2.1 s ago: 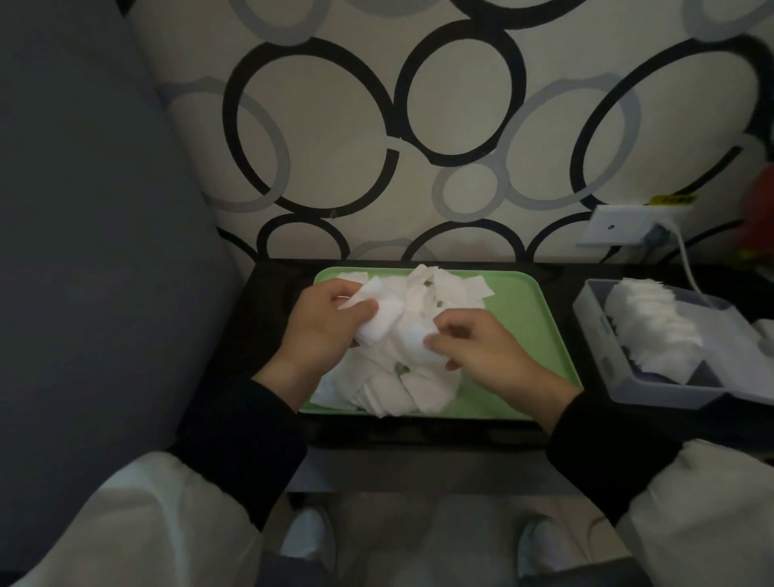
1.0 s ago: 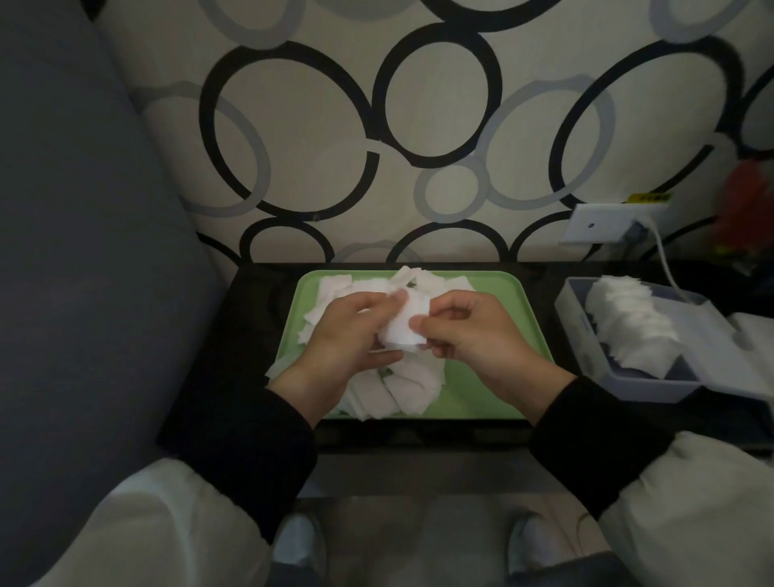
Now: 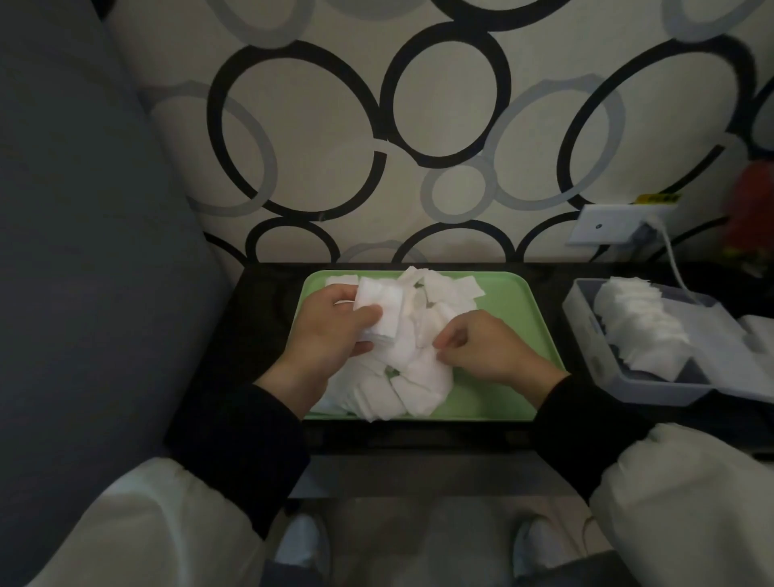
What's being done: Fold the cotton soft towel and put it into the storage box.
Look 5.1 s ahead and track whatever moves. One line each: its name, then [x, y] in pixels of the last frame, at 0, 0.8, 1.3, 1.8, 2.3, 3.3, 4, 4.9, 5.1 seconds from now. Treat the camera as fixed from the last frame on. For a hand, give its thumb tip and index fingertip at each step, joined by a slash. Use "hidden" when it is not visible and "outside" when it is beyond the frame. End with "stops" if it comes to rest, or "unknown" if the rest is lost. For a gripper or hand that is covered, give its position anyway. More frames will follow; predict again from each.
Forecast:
stack of folded white cotton towels: [379, 310] [388, 311] [407, 329] [419, 329] [445, 328] [407, 315] [444, 332] [392, 320] [389, 319]
folded white cotton towel: [428, 367] [466, 344] [478, 326] [469, 317] [454, 327] hidden hidden hidden hidden
folded white cotton towel: hidden hidden hidden [461, 372] [461, 372] [457, 366] [451, 330] hidden hidden
left hand: [376, 301]/[370, 289] [386, 304]/[379, 292] [409, 322]/[399, 307] [424, 326]/[422, 312] [430, 312]/[450, 317] [407, 307]/[404, 299] [440, 315]/[451, 318] [395, 312]/[391, 308] [391, 311]/[388, 309]
right hand: [439, 353]/[437, 348] [469, 325]/[474, 327] [479, 323]/[473, 303] [473, 320]/[467, 305] [452, 332]/[456, 316] [460, 365]/[463, 347] [452, 334]/[463, 306] [407, 390]/[446, 375] [408, 395]/[435, 381]

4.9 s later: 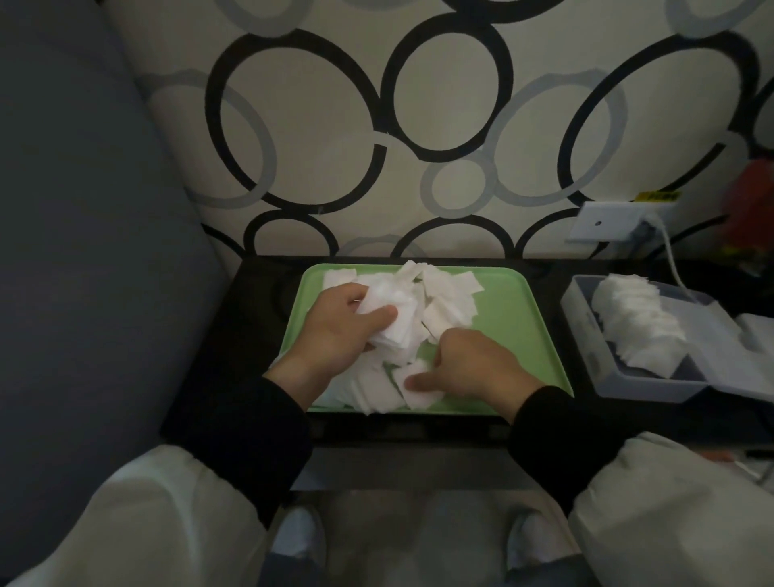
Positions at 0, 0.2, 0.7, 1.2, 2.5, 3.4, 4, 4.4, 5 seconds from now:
stack of folded white cotton towels: [389, 313] [386, 313] [386, 317] [431, 333] [514, 326] [668, 360] [670, 366] [670, 373] [670, 373]
folded white cotton towel: [416, 384] [415, 386] [448, 339] [449, 336] hidden hidden hidden hidden hidden
left hand: [393, 305]/[389, 302] [389, 304]/[386, 302] [393, 310]/[382, 296] [424, 311]/[435, 308] [499, 326]/[483, 301] [643, 364]/[636, 331] [642, 361]/[636, 328] [569, 326]/[568, 316] [406, 292]/[408, 280]
right hand: [404, 383]/[443, 370] [405, 388]/[432, 375] [449, 346]/[442, 325] [457, 348]/[457, 311] [515, 325]/[510, 308] [675, 367]/[654, 347] [688, 349]/[663, 333] [633, 308]/[631, 310] [436, 321]/[451, 304]

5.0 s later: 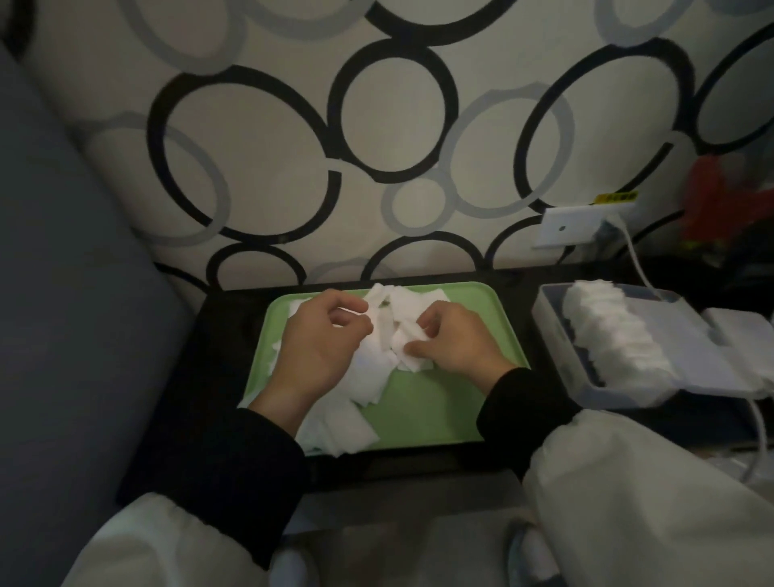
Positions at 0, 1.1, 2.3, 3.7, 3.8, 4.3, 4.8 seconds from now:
stack of folded white cotton towels: [411, 346] [385, 321] [398, 345] [404, 323] [407, 319] [405, 329] [405, 334]
left hand: [367, 323]/[368, 310] [379, 316]/[376, 295] [402, 338]/[386, 320] [391, 327]/[382, 311] [393, 321]/[386, 305] [391, 323]/[390, 309] [390, 328]/[384, 312]
right hand: [405, 346]/[418, 327] [387, 324]/[382, 318] [409, 349]/[403, 344] [420, 312]/[408, 314] [437, 306]/[430, 310] [413, 332]/[411, 323] [424, 313]/[405, 313]

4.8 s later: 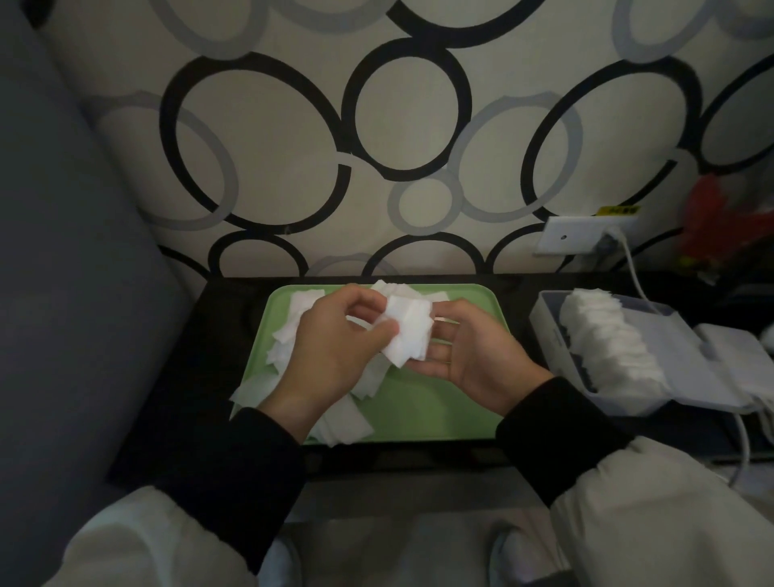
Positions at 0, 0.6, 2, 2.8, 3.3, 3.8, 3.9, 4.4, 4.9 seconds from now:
stack of folded white cotton towels: [408, 329] [417, 317] [292, 332] [325, 355] [362, 366] [342, 355] [311, 336] [258, 318] [279, 320]
folded white cotton towel: hidden hidden [328, 423] [381, 367] [374, 369] [343, 356] hidden hidden hidden
left hand: [394, 323]/[389, 306] [397, 313]/[397, 304] [289, 316]/[291, 315] [322, 339]/[322, 336] [361, 351]/[372, 343] [345, 345]/[346, 336] [311, 333]/[311, 322] [252, 312]/[253, 300] [275, 314]/[275, 303]
right hand: [428, 310]/[408, 310] [439, 311]/[428, 309] [325, 428]/[355, 414] [384, 354]/[379, 345] [374, 360]/[383, 341] [345, 336]/[364, 330] [355, 309]/[362, 315] [322, 326]/[326, 307] [389, 277]/[385, 280]

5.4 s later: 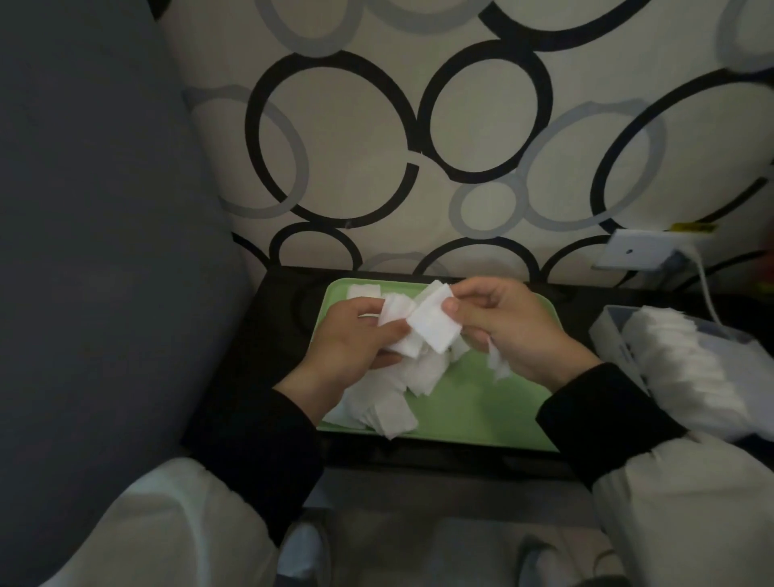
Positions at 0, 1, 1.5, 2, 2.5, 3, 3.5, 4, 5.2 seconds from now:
stack of folded white cotton towels: [400, 324] [437, 351] [431, 341] [423, 328] [434, 317] [437, 314] [413, 316] [396, 308] [460, 326]
folded white cotton towel: [497, 359] [474, 350] [465, 348] [476, 308] [447, 305] hidden hidden hidden hidden
folded white cotton towel: hidden hidden hidden hidden hidden hidden [505, 308] [499, 307] [539, 351]
left hand: [410, 321]/[405, 307] [429, 342]/[450, 355] [456, 338]/[447, 342] [438, 335]/[443, 316] [452, 335]/[417, 296] [449, 342]/[430, 293] [418, 297]/[423, 301] [400, 284]/[390, 286] [471, 304]/[460, 303]
right hand: [444, 306]/[436, 302] [454, 273]/[451, 293] [456, 269]/[448, 296] [472, 305]/[467, 298] [450, 300]/[460, 310] [442, 306]/[456, 315] [419, 313]/[439, 312] [514, 304]/[503, 291] [520, 369]/[531, 358]

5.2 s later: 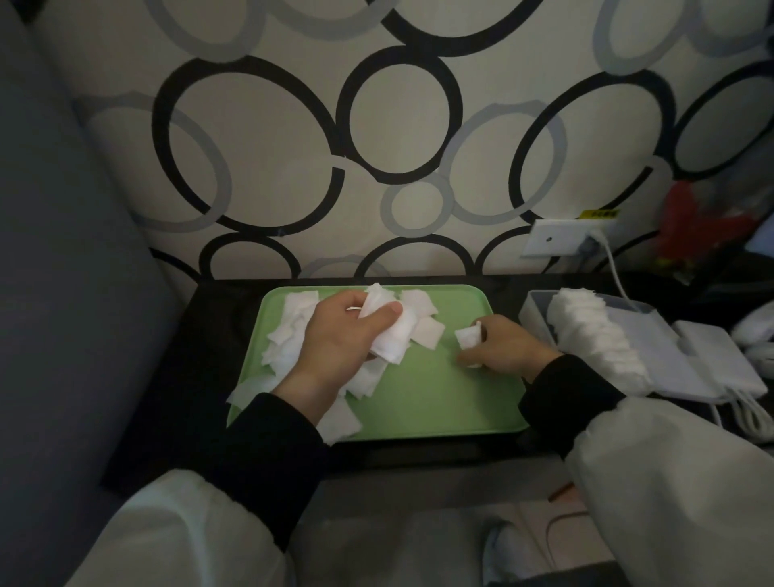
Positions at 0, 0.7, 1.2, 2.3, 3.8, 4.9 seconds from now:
stack of folded white cotton towels: [389, 324] [396, 329] [413, 337] [380, 303] [401, 328] [380, 311]
folded white cotton towel: [469, 340] [431, 315] [424, 335] hidden hidden hidden
folded white cotton towel: [427, 333] hidden hidden [421, 331] [447, 316] hidden
left hand: [397, 302]/[389, 302] [395, 297]/[395, 308] [414, 308]/[424, 315] [389, 295]/[383, 287] [416, 324]/[405, 311] [378, 303]/[378, 295]
right hand: [455, 359]/[465, 348] [420, 312]/[410, 319] [421, 329]/[422, 331] [439, 323]/[446, 318] [457, 311]/[443, 311] [446, 305]/[447, 307]

